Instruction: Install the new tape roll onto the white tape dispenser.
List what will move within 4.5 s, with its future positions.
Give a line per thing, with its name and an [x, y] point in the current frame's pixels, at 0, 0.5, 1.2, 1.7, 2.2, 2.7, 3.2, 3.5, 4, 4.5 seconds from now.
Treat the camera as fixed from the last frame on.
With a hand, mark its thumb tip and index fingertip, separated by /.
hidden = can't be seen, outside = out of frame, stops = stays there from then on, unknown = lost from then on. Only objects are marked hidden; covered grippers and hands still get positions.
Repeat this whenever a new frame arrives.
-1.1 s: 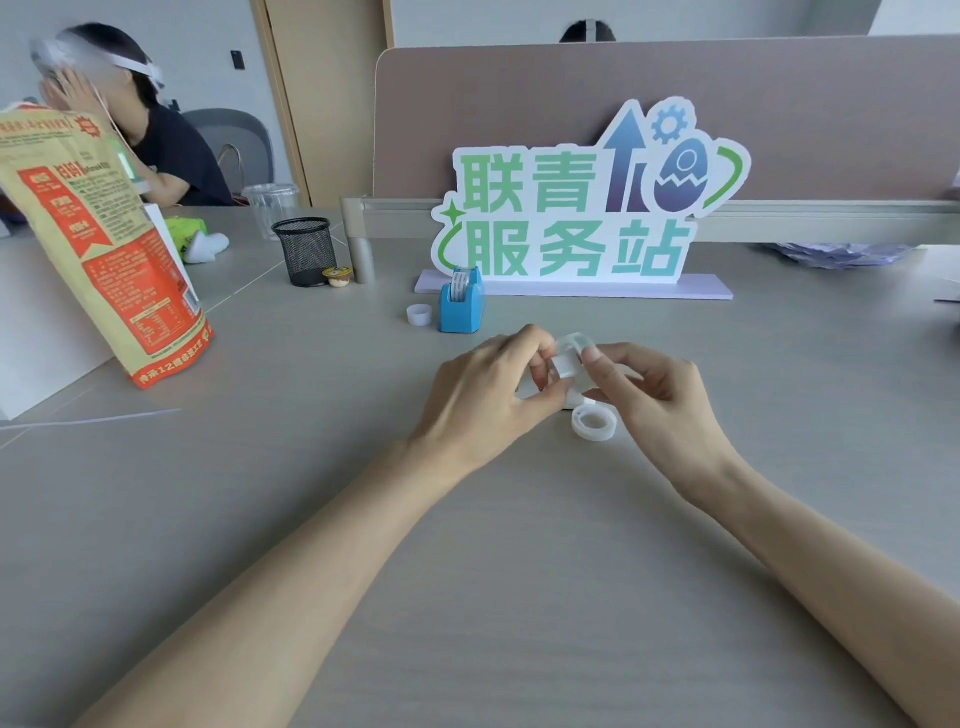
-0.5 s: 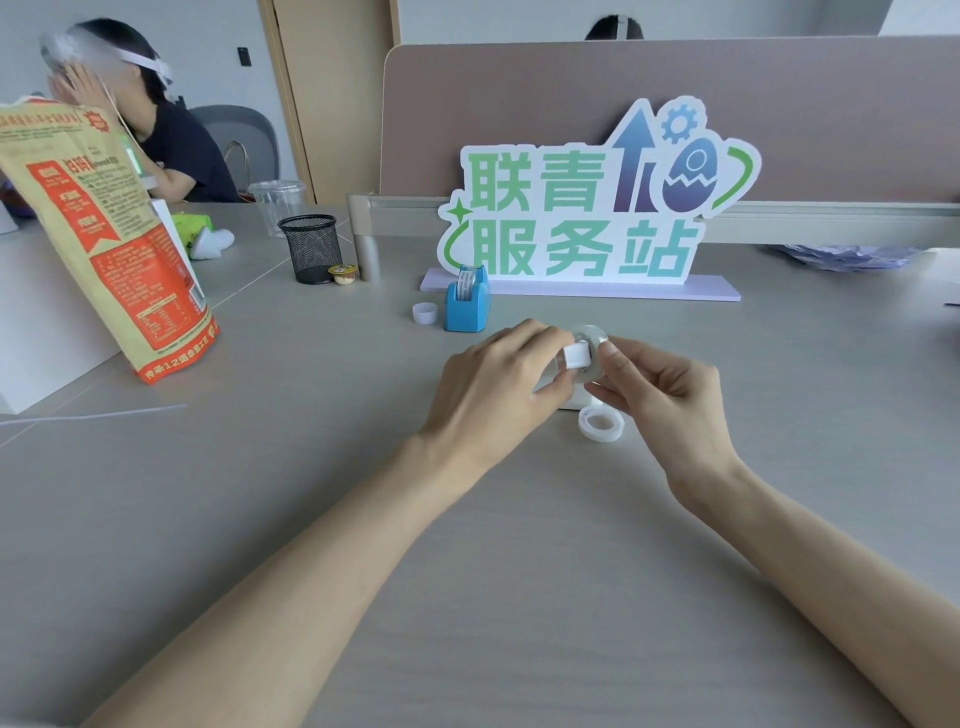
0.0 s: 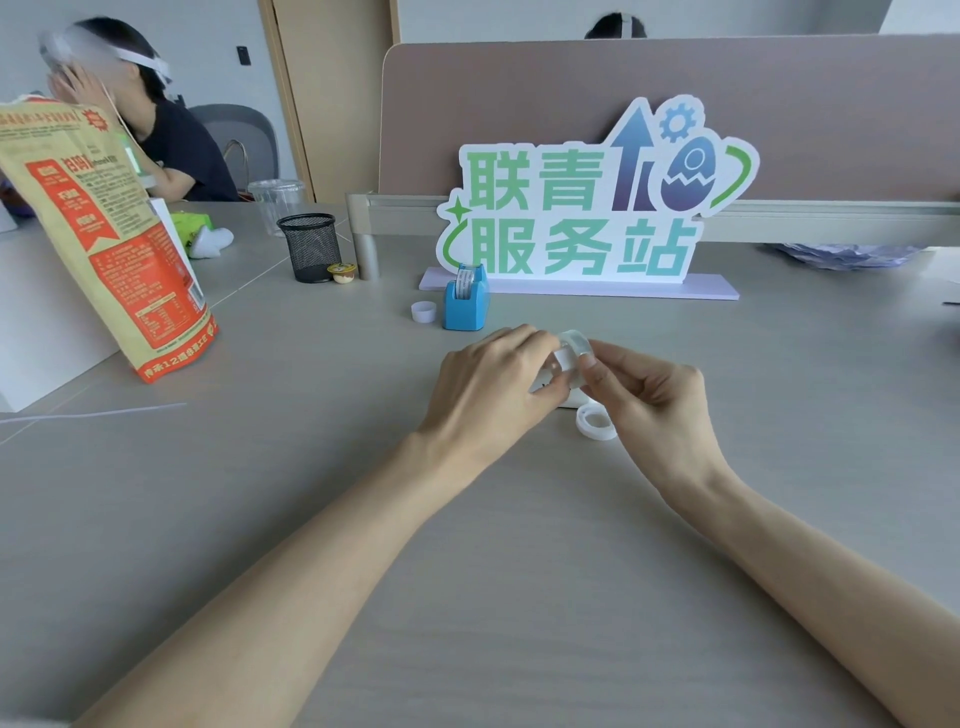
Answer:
clear tape roll: [574, 354] [580, 349] [585, 353] [585, 356] [584, 360] [590, 349] [582, 349] [585, 339] [565, 326] [560, 340]
small white plastic spindle: [564, 359] [578, 355] [584, 361] [584, 363] [584, 363] [591, 350] [581, 340] [584, 346] [562, 330] [558, 342]
left hand: [569, 366]/[552, 362] [580, 351]/[555, 315] [572, 368]/[557, 359] [571, 371]/[554, 362] [564, 341]/[578, 324] [553, 330]/[571, 324] [538, 337]/[546, 342] [539, 336]/[542, 343] [533, 327]/[538, 334] [524, 342]/[530, 345]
right hand: [584, 353]/[559, 346] [596, 348]/[579, 342] [590, 363]/[583, 346] [588, 363]/[585, 347] [584, 375]/[582, 345] [597, 360]/[580, 353] [577, 384]/[579, 338] [591, 347]/[591, 342] [589, 324]/[592, 318] [586, 342]/[582, 331]

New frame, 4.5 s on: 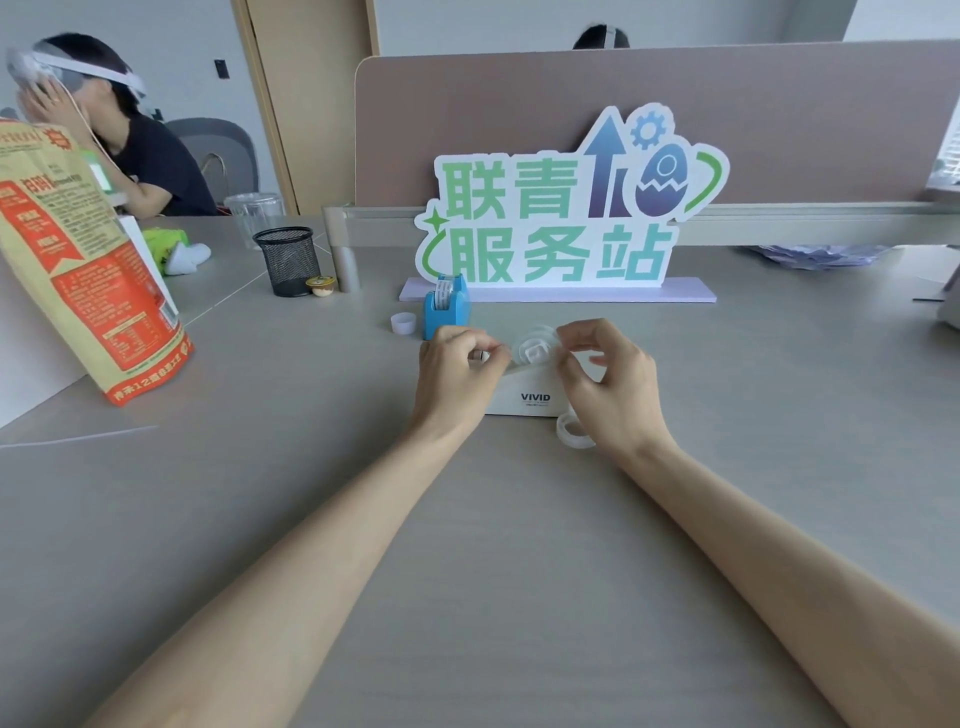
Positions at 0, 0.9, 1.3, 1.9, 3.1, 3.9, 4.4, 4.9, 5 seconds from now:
left hand: [502, 352]/[508, 355] [513, 348]/[511, 351] [509, 346]/[506, 351] [501, 342]/[498, 351] [446, 335]/[451, 345] [453, 351]/[456, 360] [421, 369]/[460, 359] [478, 394]/[467, 390] [474, 382]/[452, 382]
right hand: [564, 350]/[559, 340] [576, 356]/[554, 342] [573, 360]/[550, 349] [563, 365]/[543, 350] [555, 366]/[540, 341] [555, 365]/[540, 341] [554, 366]/[542, 342] [552, 378]/[545, 340] [558, 372]/[550, 340]

